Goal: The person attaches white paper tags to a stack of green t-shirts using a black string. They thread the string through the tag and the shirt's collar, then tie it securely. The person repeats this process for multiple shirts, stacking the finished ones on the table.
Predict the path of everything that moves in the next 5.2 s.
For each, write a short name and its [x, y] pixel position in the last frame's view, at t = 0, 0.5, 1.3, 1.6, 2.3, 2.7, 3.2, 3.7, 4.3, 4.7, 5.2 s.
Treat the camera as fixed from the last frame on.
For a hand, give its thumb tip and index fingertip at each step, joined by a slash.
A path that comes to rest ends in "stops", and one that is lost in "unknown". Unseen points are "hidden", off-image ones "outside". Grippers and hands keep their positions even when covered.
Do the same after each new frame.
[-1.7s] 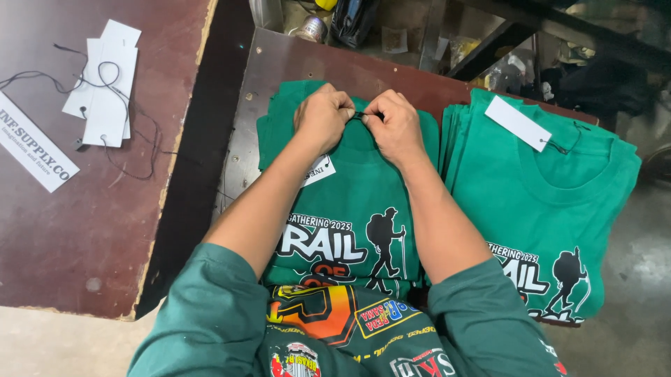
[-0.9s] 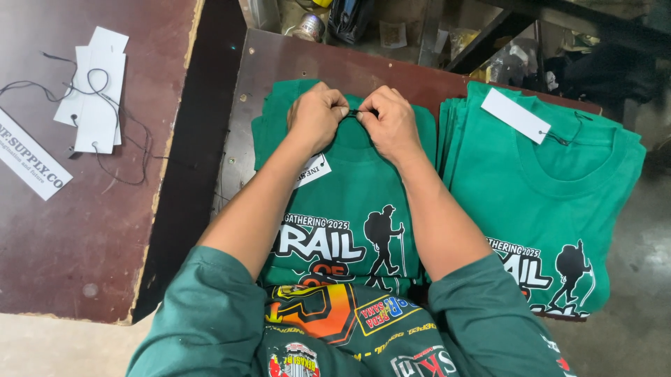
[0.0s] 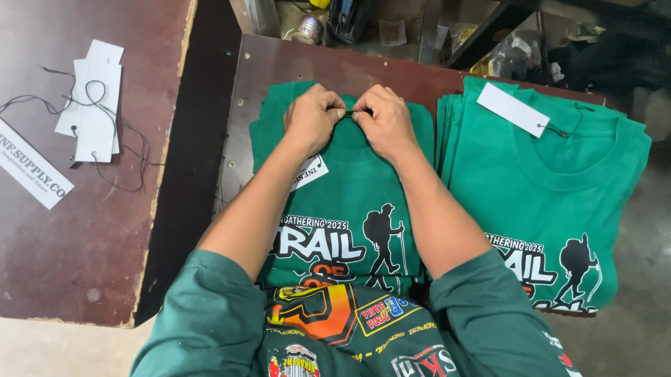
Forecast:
right hand: [354, 114]/[357, 114] [364, 117]/[362, 109] [359, 113]/[363, 115] [362, 113]/[363, 113] [362, 112]/[366, 114] [362, 110]/[368, 114] [359, 113]/[365, 115] [358, 110]/[365, 115] [371, 115]/[363, 109] [357, 112]/[359, 115] [365, 106]/[365, 110]

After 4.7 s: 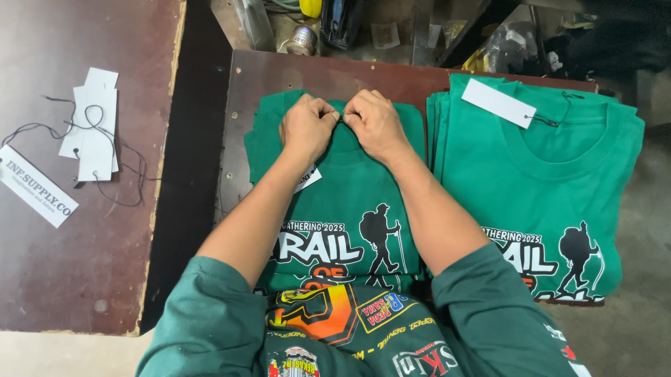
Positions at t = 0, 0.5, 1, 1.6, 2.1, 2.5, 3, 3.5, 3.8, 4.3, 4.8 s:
white paper tag with black string: [308, 178] [305, 178] [329, 164] [359, 147] [359, 128] [344, 142] stops
left hand: [334, 115]/[332, 118] [338, 114]/[335, 114] [325, 139]/[317, 124] [345, 110]/[342, 102] [328, 81]/[326, 75] [413, 208]/[422, 171] [396, 239]/[391, 198] [402, 258]/[395, 250] [381, 252]/[383, 244] [393, 262]/[391, 252] [357, 269]/[371, 244]
right hand: [347, 116]/[349, 118] [353, 109]/[354, 113] [408, 88]/[407, 94] [476, 125]/[469, 132] [473, 127]/[465, 135] [445, 172]/[441, 181] [440, 233]/[432, 231] [444, 223]/[439, 220] [444, 211]/[439, 184] [394, 196]/[399, 167] [395, 183]/[403, 154]

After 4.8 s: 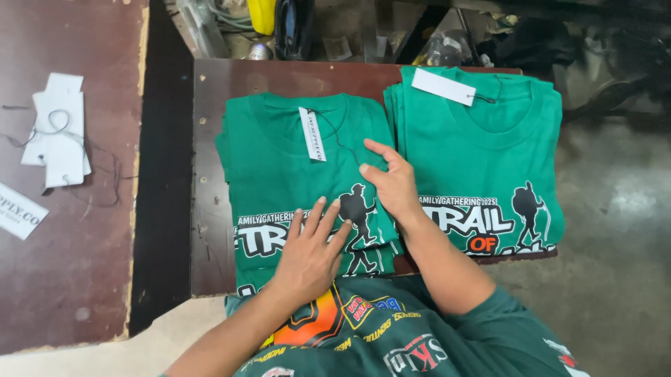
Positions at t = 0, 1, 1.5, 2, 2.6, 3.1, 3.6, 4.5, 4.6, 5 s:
green printed t-shirt: [309, 191] [318, 178] [483, 110] [487, 162] [488, 170] [468, 158] stops
white paper tag with black string: [312, 134] [306, 129] [408, 54] [461, 90] [464, 100] stops
white paper tag with black string: [19, 213] [19, 213] [19, 213] [19, 213] [19, 213] [19, 213] [19, 213] [18, 180] [12, 185] outside
left hand: [340, 250]/[350, 224] [249, 258]/[265, 220] [352, 209]/[397, 165] [455, 220]/[471, 207] [448, 239]/[457, 222] [375, 166]/[366, 135] [272, 178]/[236, 134] outside outside outside
right hand: [364, 167]/[368, 140] [361, 145]/[355, 109] [525, 64]/[536, 8] [534, 152]/[548, 123] [536, 165]/[541, 132] [547, 143]/[560, 105] [326, 145]/[309, 113] [233, 159]/[216, 153] [173, 155]/[144, 142] outside

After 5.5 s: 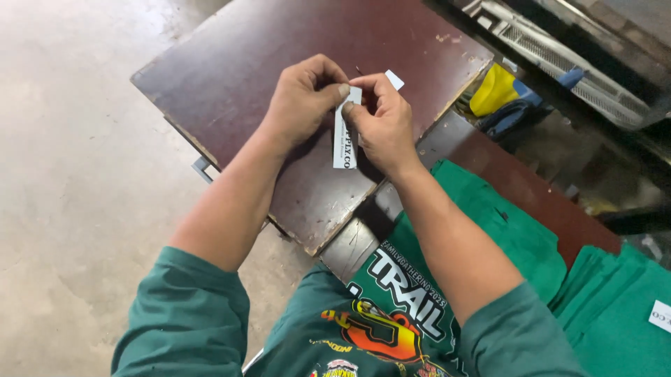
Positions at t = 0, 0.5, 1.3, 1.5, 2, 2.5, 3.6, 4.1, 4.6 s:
white paper tag with black string: [346, 129] [397, 93] [447, 236] [445, 233] [440, 225] [442, 223] [428, 251] stops
left hand: [346, 90]/[343, 87] [414, 32]/[424, 34] [450, 210]/[451, 210] [480, 227]/[495, 201] [486, 246]/[481, 247] [480, 250]/[479, 244] [486, 200]/[489, 203] stops
right hand: [349, 105]/[351, 89] [433, 84]/[422, 76] [526, 250]/[524, 240] [512, 247]/[515, 239] [514, 252]/[517, 245] [521, 260]/[528, 241] [505, 220]/[507, 211] [506, 217]/[511, 217] [518, 208]/[522, 211]

